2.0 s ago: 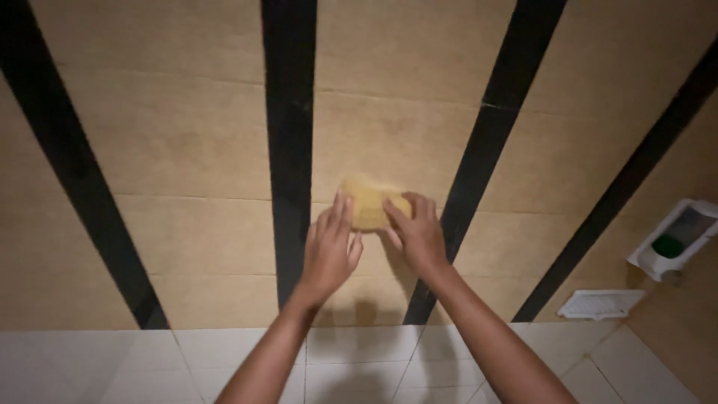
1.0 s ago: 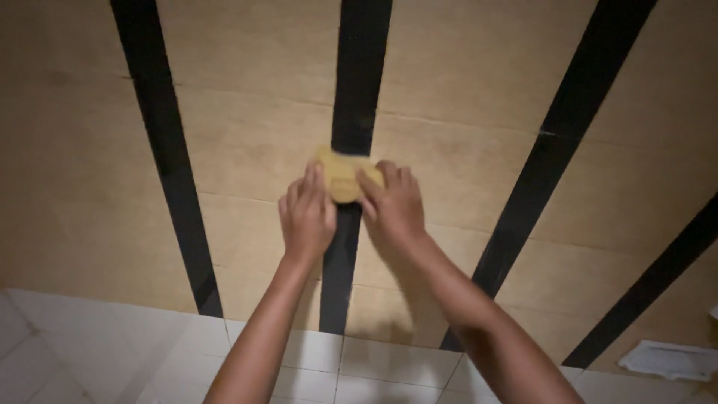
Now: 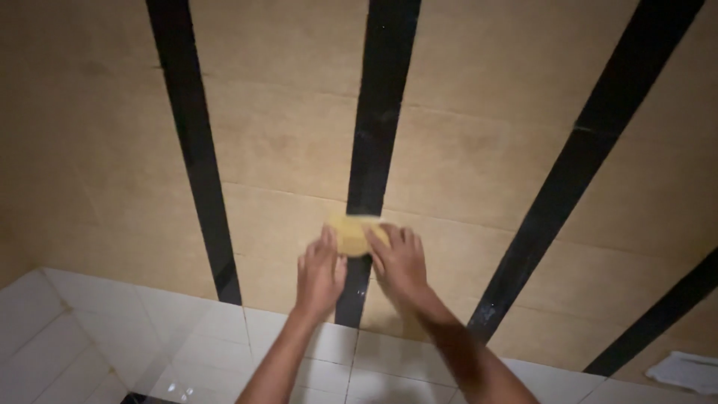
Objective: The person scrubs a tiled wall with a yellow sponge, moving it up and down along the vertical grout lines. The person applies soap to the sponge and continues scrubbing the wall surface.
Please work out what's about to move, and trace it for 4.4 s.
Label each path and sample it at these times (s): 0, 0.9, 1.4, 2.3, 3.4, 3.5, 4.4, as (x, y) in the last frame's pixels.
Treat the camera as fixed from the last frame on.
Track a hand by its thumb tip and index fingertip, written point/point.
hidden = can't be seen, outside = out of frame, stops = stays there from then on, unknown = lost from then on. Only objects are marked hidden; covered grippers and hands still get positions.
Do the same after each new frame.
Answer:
yellow sponge: (357, 236) (361, 253) (366, 280) (363, 291) (398, 274) (400, 290) (419, 315)
left hand: (342, 260)/(332, 230) (356, 277)/(338, 245) (355, 301)/(341, 269) (357, 313)/(343, 292) (392, 299)/(380, 270) (392, 311)/(382, 285) (413, 341)/(393, 305)
right hand: (371, 252)/(367, 228) (374, 275)/(371, 250) (375, 293)/(376, 274) (378, 303)/(371, 287) (407, 293)/(409, 276) (407, 305)/(410, 287) (432, 327)/(442, 310)

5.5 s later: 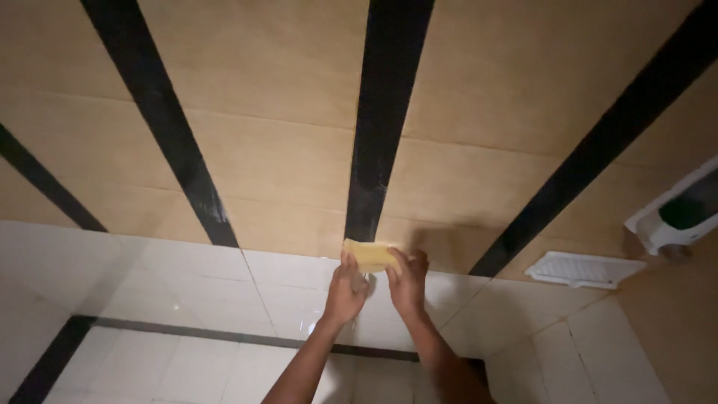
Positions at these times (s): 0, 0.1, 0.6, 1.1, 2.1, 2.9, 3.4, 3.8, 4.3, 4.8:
yellow sponge: (372, 256) (369, 259) (341, 217) (298, 236) (235, 250) (206, 233) (202, 235) (135, 127) (171, 211) (115, 142)
left hand: (363, 282)/(349, 253) (360, 283)/(347, 256) (322, 246)/(300, 206) (292, 263)/(267, 231) (228, 278)/(206, 245) (200, 264)/(171, 233) (193, 265)/(166, 231) (128, 163)/(60, 96) (167, 249)/(136, 212) (107, 173)/(43, 118)
right hand: (386, 269)/(391, 248) (384, 270)/(387, 250) (349, 234)/(359, 211) (314, 253)/(309, 229) (257, 263)/(254, 247) (229, 250)/(222, 235) (223, 245)/(220, 226) (173, 144)/(164, 115) (184, 231)/(175, 205) (142, 166)/(139, 136)

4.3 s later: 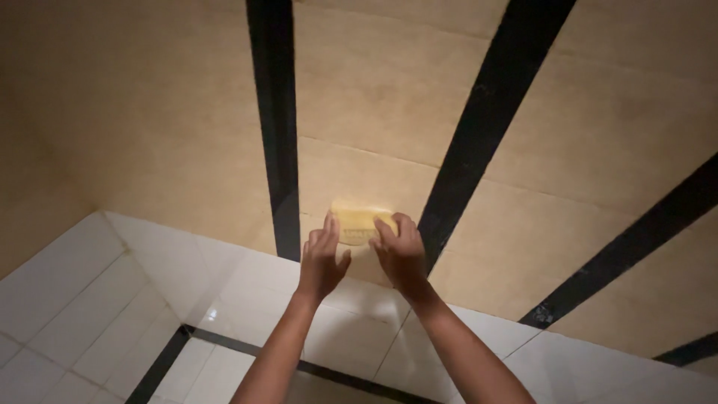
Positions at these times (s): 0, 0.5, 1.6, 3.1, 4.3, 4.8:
yellow sponge: (363, 222) (363, 159) (424, 221) (496, 312) (540, 230) (544, 225)
left hand: (346, 255)/(334, 218) (344, 182)/(324, 135) (409, 251)/(395, 213) (482, 320)/(482, 301) (524, 272)/(511, 224) (541, 265)/(510, 217)
right hand: (374, 241)/(377, 218) (375, 180)/(385, 157) (439, 235)/(451, 217) (508, 329)/(516, 301) (567, 249)/(576, 232) (564, 245)/(567, 220)

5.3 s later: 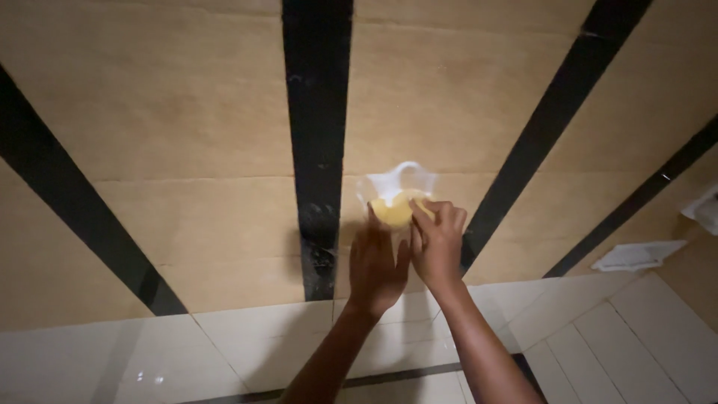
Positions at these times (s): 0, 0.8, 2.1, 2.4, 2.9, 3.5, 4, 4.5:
yellow sponge: (401, 208) (407, 187) (398, 214) (391, 228) (357, 105) (314, 140) (297, 66) (297, 57)
left hand: (404, 243)/(387, 222) (403, 225)/(376, 185) (386, 245)/(374, 213) (372, 256)/(368, 231) (262, 152)/(242, 99) (239, 136)/(235, 81) (243, 129)/(231, 71) (259, 124)/(243, 54)
right hand: (415, 223)/(410, 201) (424, 195)/(425, 177) (403, 240)/(410, 203) (399, 248)/(400, 219) (364, 134)/(377, 88) (334, 156)/(334, 122) (316, 106)/(300, 60) (317, 86)/(305, 53)

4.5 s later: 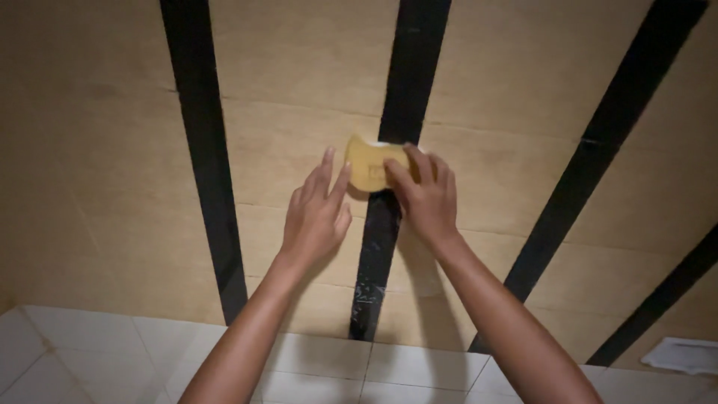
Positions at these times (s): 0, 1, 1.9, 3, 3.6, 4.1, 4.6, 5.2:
yellow sponge: (381, 165) (505, 170) (650, 172) (700, 201) (520, 171) (430, 279) (427, 306) (424, 331)
left hand: (344, 210)/(344, 161) (488, 191)/(500, 145) (630, 191)/(652, 147) (671, 216)/(693, 180) (491, 191)/(499, 149) (420, 303)/(413, 266) (416, 332)/(402, 296) (410, 361)/(401, 324)
right hand: (393, 187)/(388, 163) (515, 198)/(511, 170) (658, 204)/(658, 172) (685, 239)/(687, 211) (514, 201)/(516, 168) (433, 311)/(431, 286) (430, 328)/(445, 308) (434, 346)/(440, 331)

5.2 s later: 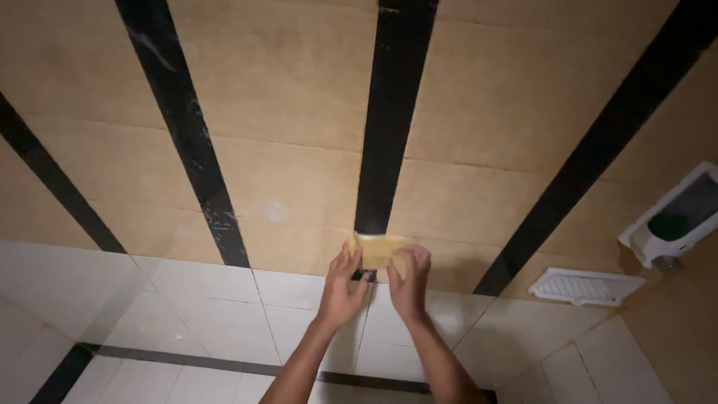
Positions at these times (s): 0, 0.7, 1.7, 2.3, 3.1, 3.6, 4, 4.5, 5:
yellow sponge: (380, 251) (391, 267) (339, 245) (256, 265) (242, 225) (266, 267) (250, 199) (269, 250) (273, 249)
left hand: (366, 279)/(358, 246) (380, 293)/(374, 258) (333, 275)/(316, 243) (246, 292)/(230, 261) (233, 246)/(223, 219) (255, 296)/(239, 261) (236, 224)/(215, 191) (251, 272)/(245, 240) (261, 274)/(252, 242)
right hand: (390, 265)/(396, 251) (403, 282)/(405, 264) (350, 259)/(357, 244) (271, 274)/(274, 259) (256, 239)/(250, 221) (281, 274)/(296, 263) (269, 215)/(267, 197) (284, 266)/(288, 250) (286, 265)/(287, 252)

